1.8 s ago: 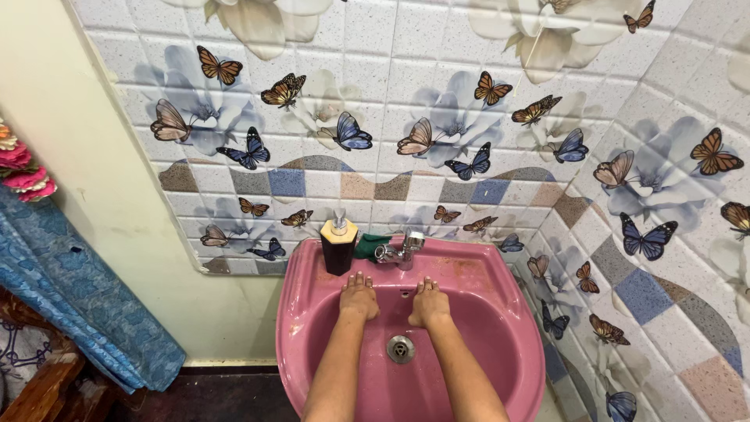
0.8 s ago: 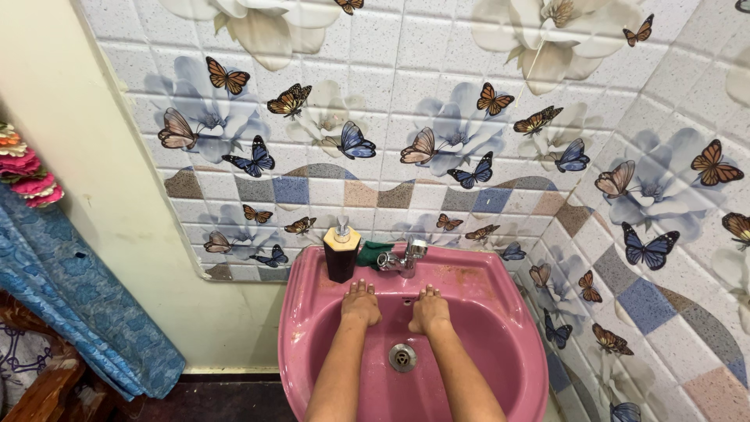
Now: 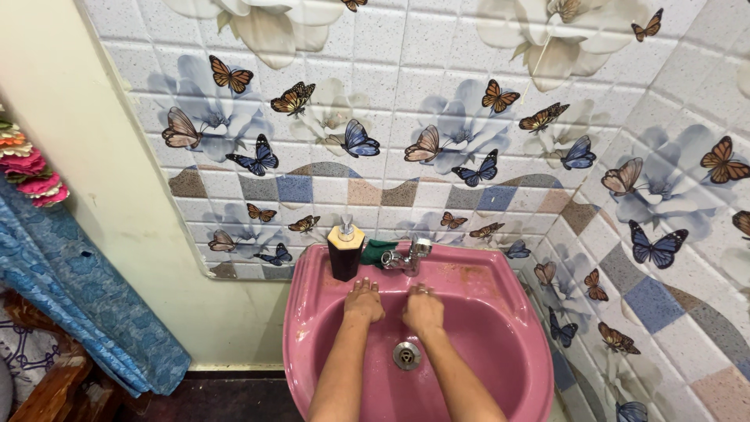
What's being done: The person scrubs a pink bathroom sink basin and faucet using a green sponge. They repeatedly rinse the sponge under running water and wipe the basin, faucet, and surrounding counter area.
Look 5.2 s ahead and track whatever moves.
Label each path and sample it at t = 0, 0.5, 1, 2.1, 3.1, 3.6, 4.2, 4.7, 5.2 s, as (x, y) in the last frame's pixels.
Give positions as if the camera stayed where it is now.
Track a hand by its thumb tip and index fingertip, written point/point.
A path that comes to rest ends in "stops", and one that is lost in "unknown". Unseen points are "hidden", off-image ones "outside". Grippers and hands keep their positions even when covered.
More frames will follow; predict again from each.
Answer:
green scrub sponge: (376, 251) (376, 251) (378, 250) (460, 295) (454, 289) (430, 287) (418, 278) (414, 280) (411, 276)
left hand: (381, 312)/(373, 281) (371, 310)/(372, 286) (368, 311)/(373, 285) (370, 305)/(382, 291) (437, 309)/(448, 301) (384, 274)/(401, 256) (390, 262)/(399, 255) (391, 261)/(394, 259) (390, 263)/(394, 261)
right hand: (409, 308)/(416, 293) (386, 285)/(378, 265) (382, 283)/(372, 260) (464, 309)/(461, 299) (453, 287)/(449, 283) (437, 265)/(424, 280) (423, 262)/(415, 281) (412, 268)/(405, 282) (411, 265)/(404, 267)

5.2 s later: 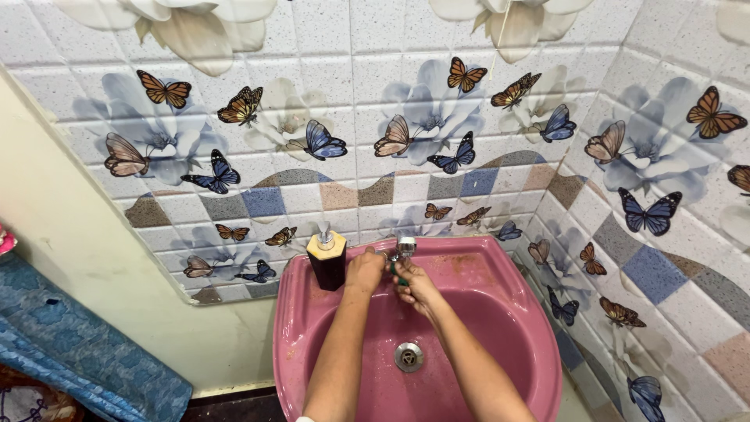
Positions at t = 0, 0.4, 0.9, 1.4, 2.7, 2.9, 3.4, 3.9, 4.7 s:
green scrub sponge: (400, 278) (399, 278) (399, 280) hidden (439, 289) (466, 257) (422, 243) (466, 244) (500, 262)
left hand: (377, 266)/(381, 263) (376, 264)/(381, 262) (380, 264)/(382, 261) (375, 267)/(390, 255) (371, 305)/(370, 283) (369, 299)/(368, 288) (369, 291)/(371, 293) stops
right hand: (399, 265)/(392, 269) (392, 269)/(390, 266) (394, 266)/(389, 274) (401, 262)/(401, 280) (449, 274)/(450, 275) (480, 247)/(476, 249) (421, 264)/(409, 255) (472, 261)/(460, 238) (503, 271)/(504, 273)

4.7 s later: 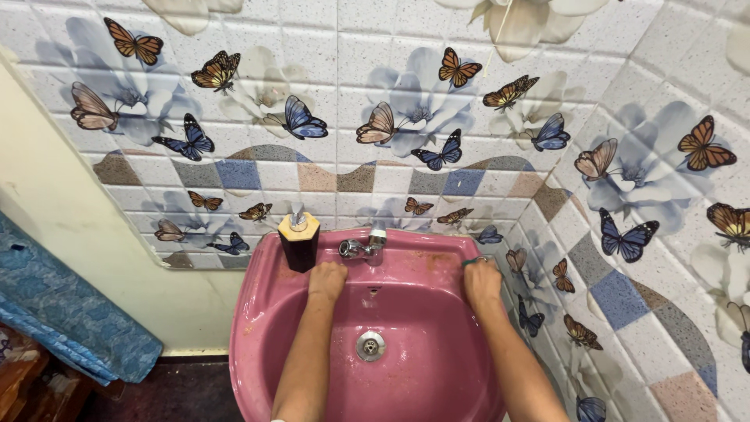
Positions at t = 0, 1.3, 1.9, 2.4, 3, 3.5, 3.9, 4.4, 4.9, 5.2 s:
green scrub sponge: (473, 263) (446, 265) (446, 265) (416, 267) (432, 259) (461, 292) (443, 266) (448, 262) (409, 261) (394, 263)
left hand: (338, 271)/(339, 274) (334, 272)/(336, 275) (328, 270)/(329, 263) (355, 271)/(367, 243) (358, 269)/(370, 245) (358, 276)/(371, 245) (355, 272)/(368, 247) (365, 262)/(368, 239) (358, 273)/(373, 245) (361, 265)/(374, 242)
right hand: (475, 271)/(477, 273) (413, 281)/(449, 257) (415, 281)/(446, 257) (398, 301)/(416, 263) (404, 278)/(431, 250) (409, 301)/(450, 280) (402, 286)/(435, 259) (413, 278)/(444, 254) (389, 280)/(409, 253) (394, 277)/(388, 253)

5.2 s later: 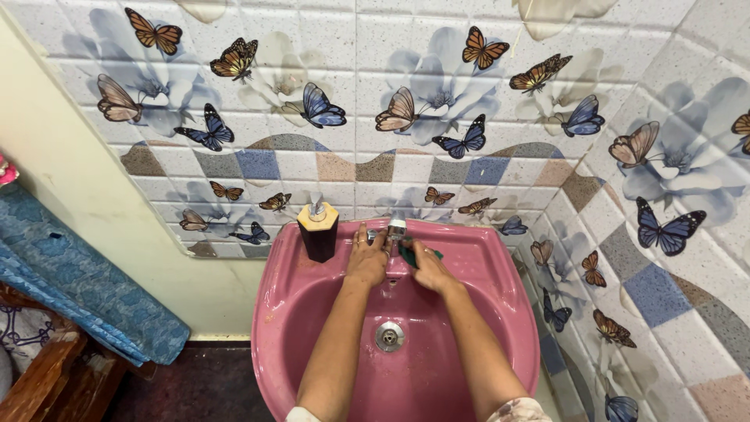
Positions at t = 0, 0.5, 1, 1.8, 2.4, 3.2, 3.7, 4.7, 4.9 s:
green scrub sponge: (415, 254) (445, 258) (427, 250) (453, 266) (476, 269) (437, 268) (420, 249) (482, 272) (488, 253)
left hand: (381, 256)/(394, 233) (382, 256)/(393, 236) (387, 246)/(386, 230) (386, 244)/(385, 226) (319, 284)/(320, 267) (319, 280)/(319, 285) (315, 277)/(317, 281) stops
right hand: (414, 268)/(408, 244) (451, 265)/(446, 250) (421, 262)/(411, 242) (429, 286)/(425, 274) (470, 282)/(465, 270) (432, 304)/(431, 258) (390, 282)/(409, 243) (423, 277)/(468, 263) (445, 269)/(481, 246)

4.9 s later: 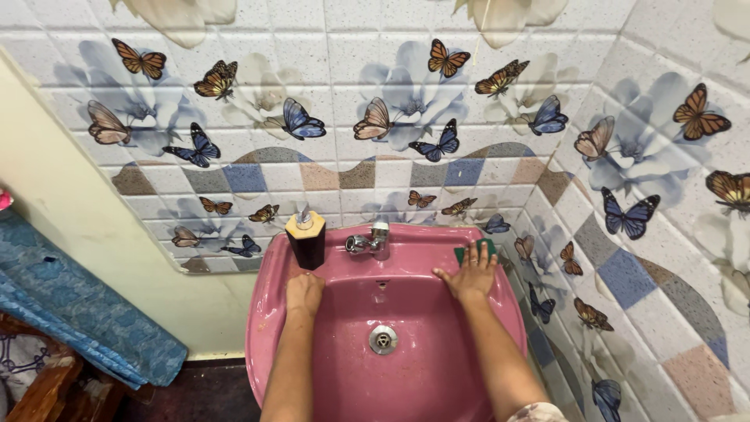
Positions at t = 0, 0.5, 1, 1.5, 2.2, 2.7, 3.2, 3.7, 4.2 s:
green scrub sponge: (475, 251) (473, 240) (479, 239) (487, 257) (497, 301) (501, 285) (486, 284) (466, 253) (434, 257)
left hand: (308, 283)/(311, 286) (309, 284)/(311, 287) (309, 283)/(312, 286) (308, 281)/(310, 286) (285, 301)/(284, 287) (285, 312)/(288, 288) (292, 316)/(287, 289) stops
right hand: (434, 269)/(467, 244) (446, 256)/(472, 231) (467, 258)/(487, 229) (479, 271)/(486, 243) (496, 303)/(499, 309) (502, 281)/(515, 265) (483, 292)/(483, 272) (432, 270)/(468, 242) (408, 282)/(430, 248)

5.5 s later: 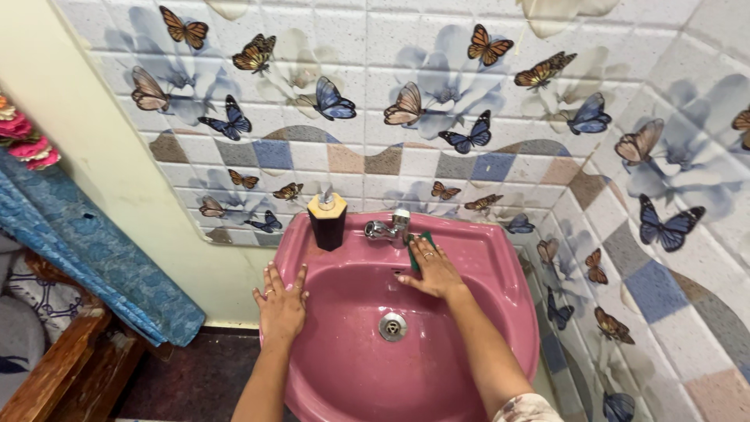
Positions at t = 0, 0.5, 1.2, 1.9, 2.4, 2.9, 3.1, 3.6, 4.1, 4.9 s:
green scrub sponge: (420, 250) (479, 265) (478, 247) (449, 255) (487, 278) (426, 282) (415, 273) (416, 259) (404, 257) (403, 252)
left hand: (305, 292)/(302, 265) (307, 291)/(303, 265) (305, 290)/(301, 265) (308, 292)/(304, 266) (305, 293)/(300, 266) (361, 273)/(361, 241) (372, 252)/(372, 221) (380, 236)/(376, 217) (378, 238)/(378, 216) (383, 236)/(373, 224)
right hand: (399, 279)/(414, 240) (437, 286)/(478, 253) (432, 253)/(477, 236) (423, 282)/(444, 251) (472, 294)/(474, 272) (436, 276)/(427, 272) (426, 271)/(416, 263) (425, 256)/(427, 242) (412, 238)/(400, 240) (396, 234)/(391, 234)

